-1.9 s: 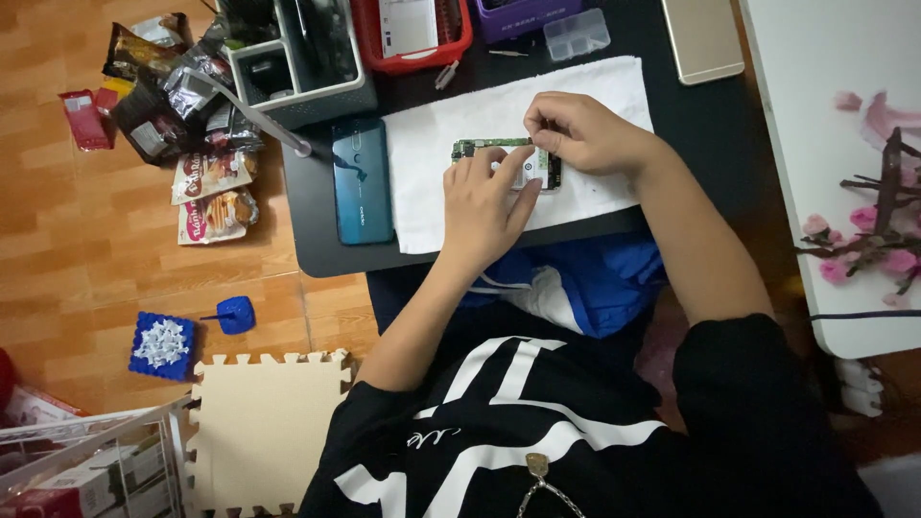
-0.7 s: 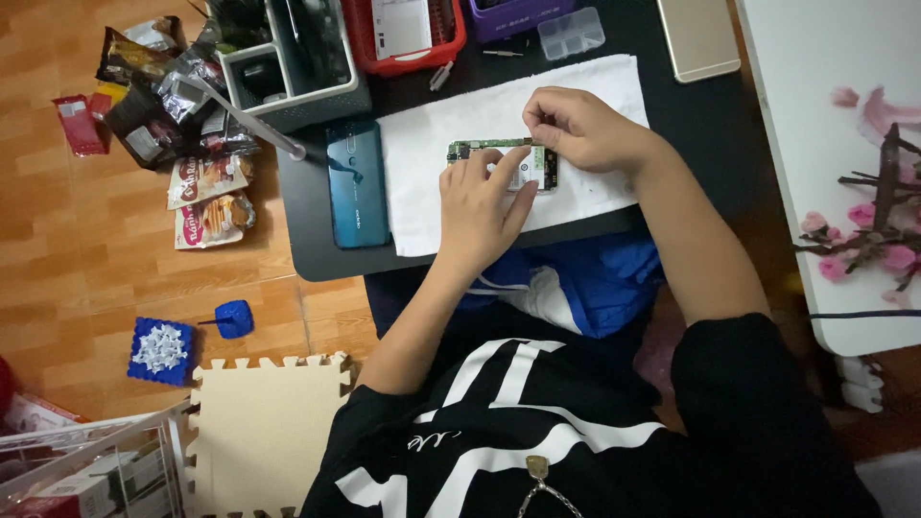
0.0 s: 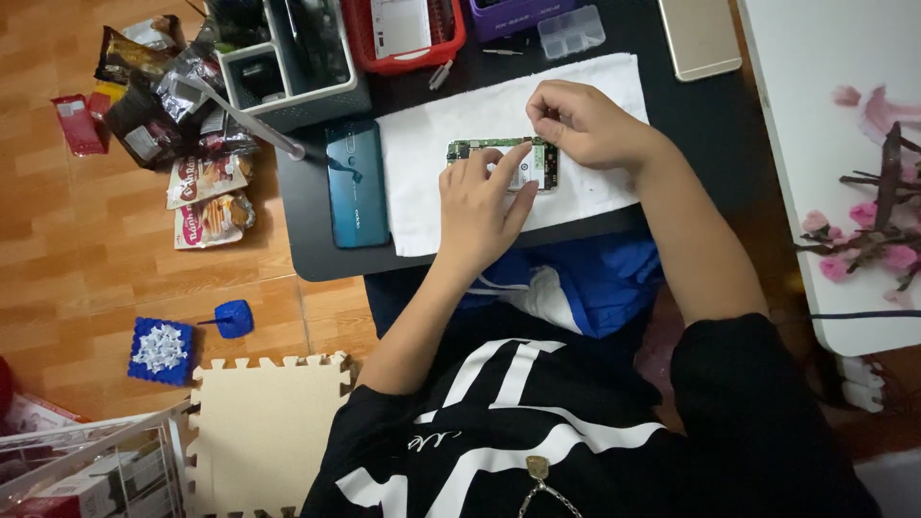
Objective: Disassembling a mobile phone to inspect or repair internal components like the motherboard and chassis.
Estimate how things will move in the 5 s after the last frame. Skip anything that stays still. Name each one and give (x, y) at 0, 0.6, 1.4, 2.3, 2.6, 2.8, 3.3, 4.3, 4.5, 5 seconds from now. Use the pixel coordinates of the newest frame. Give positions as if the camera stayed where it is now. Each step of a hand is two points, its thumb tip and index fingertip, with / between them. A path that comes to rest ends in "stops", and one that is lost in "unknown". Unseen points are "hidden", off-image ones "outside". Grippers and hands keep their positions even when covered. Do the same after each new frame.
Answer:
left hand: (532, 181)/(525, 148) (530, 182)/(527, 149) (533, 183)/(525, 147) (542, 186)/(530, 146) (540, 184)/(528, 148) (536, 181)/(518, 149) (535, 180)/(522, 150) (518, 138)/(518, 138) stops
right hand: (536, 127)/(534, 130) (540, 121)/(540, 124) (569, 102)/(578, 86) (546, 102)/(541, 102) (545, 108)/(541, 107) (545, 106)/(541, 106) (543, 108)/(539, 110) (534, 121)/(548, 120) (532, 126)/(543, 123) (533, 129)/(542, 126)

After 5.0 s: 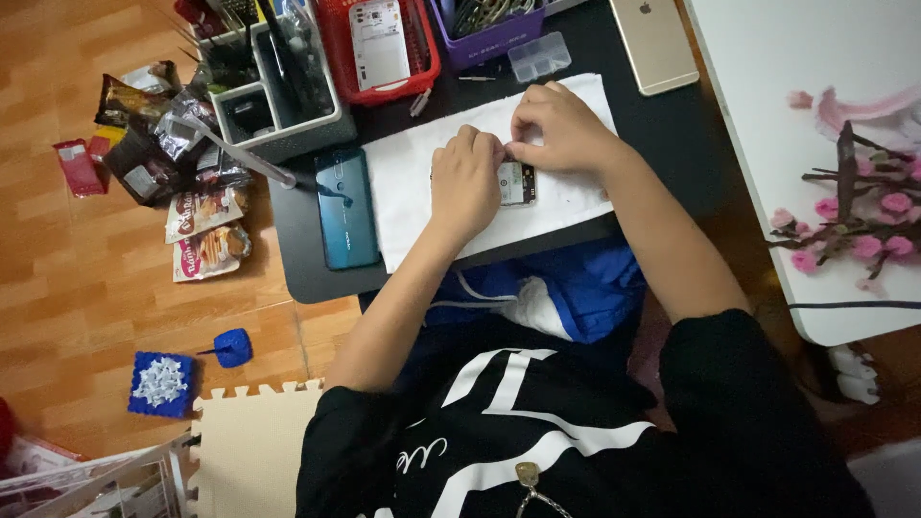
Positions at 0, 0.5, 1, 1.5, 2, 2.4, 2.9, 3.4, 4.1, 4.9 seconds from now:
left hand: (494, 156)/(493, 156) (488, 159)/(493, 160) (491, 157)/(493, 158) (494, 154)/(493, 160) (490, 159)/(494, 156) (491, 157)/(493, 158) (489, 160)/(495, 160) (492, 159)/(494, 161) (481, 147)/(484, 145) (469, 210)/(448, 173)
right hand: (510, 148)/(518, 146) (510, 150)/(519, 144) (509, 148)/(519, 144) (507, 147)/(517, 146) (510, 150)/(517, 145) (513, 150)/(506, 152) (519, 166)/(510, 166) (515, 174)/(509, 165) (518, 160)/(507, 152) (509, 164)/(513, 164)

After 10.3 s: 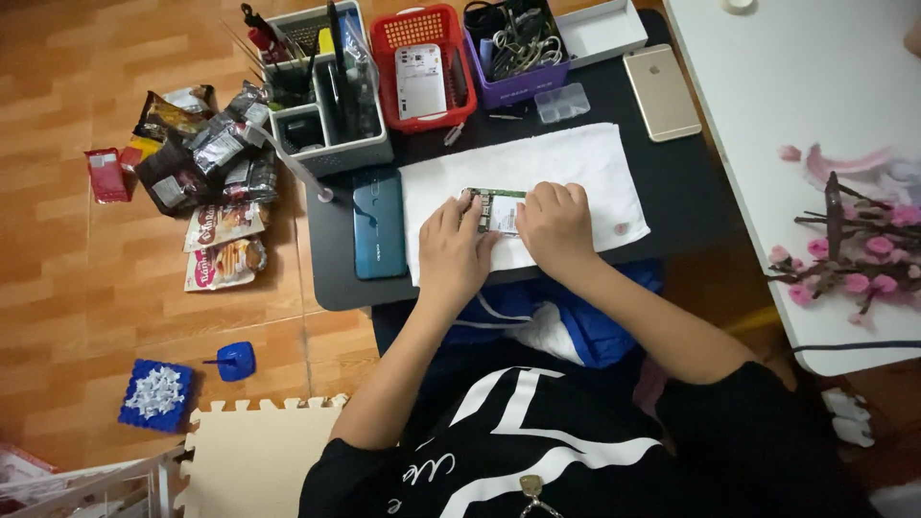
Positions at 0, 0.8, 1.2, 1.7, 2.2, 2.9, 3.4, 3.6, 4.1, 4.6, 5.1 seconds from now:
opened phone with green circuit board: (505, 211) (499, 211) (492, 212) (485, 213) (485, 214) (505, 212) (528, 205) (553, 204) (563, 190) (557, 192) (556, 194)
left hand: (499, 233)/(478, 202) (472, 223)/(471, 204) (473, 222)/(471, 206) (473, 222)/(471, 207) (473, 225)/(472, 210) (488, 234)/(470, 210) (503, 216)/(503, 182) (530, 204)/(539, 172) (537, 191)/(546, 156) (530, 191)/(541, 160) (530, 193)/(538, 161)
right hand: (520, 203)/(532, 210) (525, 200)/(523, 191) (488, 191)/(478, 188) (478, 197)/(481, 195) (482, 198)/(483, 199) (629, 68)/(617, 58) (614, 21)/(619, 14) (581, 43)/(569, 31) (615, 34)/(584, 49) (584, 59)/(579, 60) (580, 58)/(577, 63)

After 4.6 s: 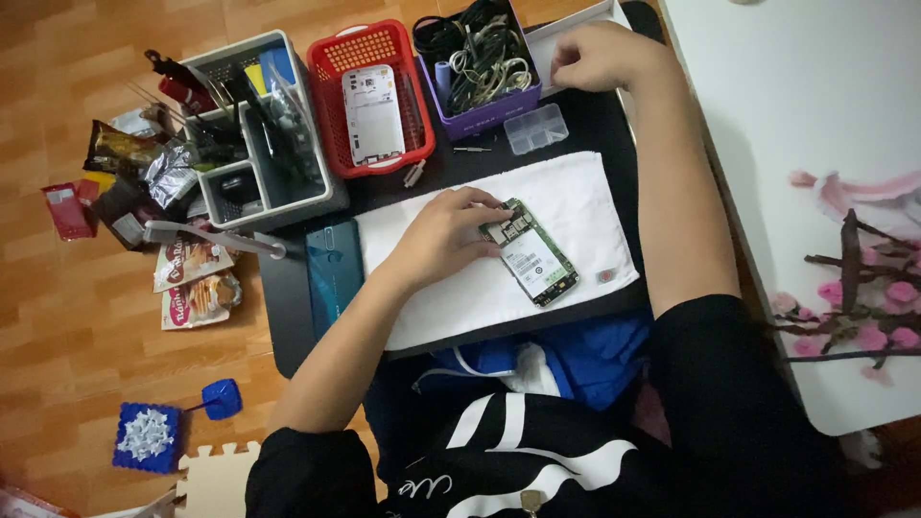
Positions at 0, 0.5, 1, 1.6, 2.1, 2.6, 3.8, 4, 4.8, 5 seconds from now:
left hand: (500, 252)/(512, 215) (500, 254)/(508, 216) (499, 254)/(509, 216) (500, 255)/(509, 216) (498, 256)/(508, 217) (496, 260)/(505, 221) (467, 204)/(466, 194) (461, 203)/(462, 195) (440, 191)/(439, 188) (445, 193)/(443, 193)
right hand: (561, 80)/(556, 79) (557, 77)/(554, 81) (547, 77)/(554, 75) (542, 78)/(551, 73) (557, 60)/(553, 42) (607, 5)/(613, 27) (473, 152)/(435, 145) (468, 157)/(433, 147) (442, 197)/(434, 180) (441, 191)/(441, 188)

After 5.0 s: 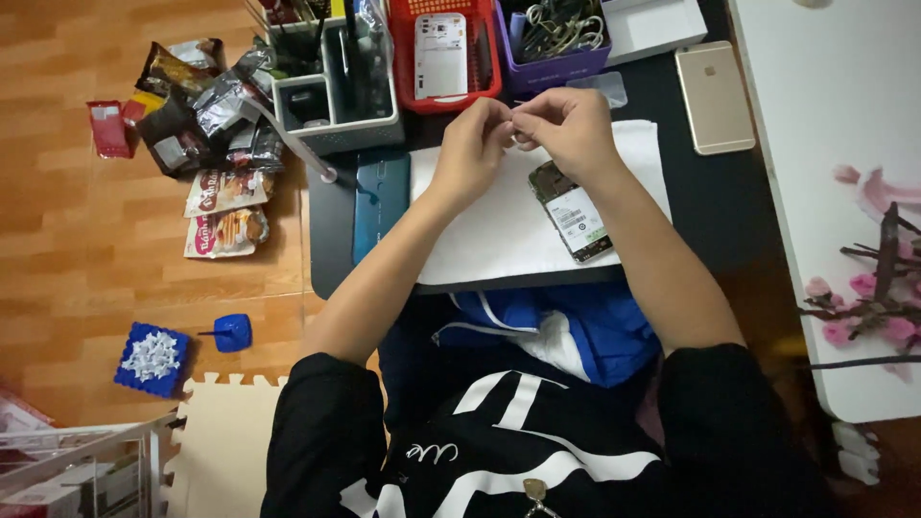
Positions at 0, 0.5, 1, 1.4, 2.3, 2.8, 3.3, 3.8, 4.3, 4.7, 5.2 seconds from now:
tiny black phone component: (514, 137) (542, 105) (541, 96) (546, 90) (562, 129) (567, 149) (575, 149) (567, 158) hidden hidden hidden
left hand: (509, 128)/(507, 126) (521, 141)/(522, 125) (530, 153)/(539, 144) (536, 166)/(544, 147) (557, 200)/(552, 163) (556, 202)/(548, 166) (550, 197)/(550, 156) (551, 199)/(552, 160) (553, 199)/(554, 159) (551, 201)/(551, 162) (555, 203)/(547, 170)
right hand: (509, 119)/(509, 118) (543, 86)/(544, 90) (544, 89)/(544, 85) (549, 84)/(546, 76) (559, 127)/(565, 130) (567, 145)/(565, 157) (567, 141)/(578, 163) (578, 164)/(573, 152) (583, 135)/(569, 152) (581, 132)/(565, 149) (581, 143)/(561, 150)

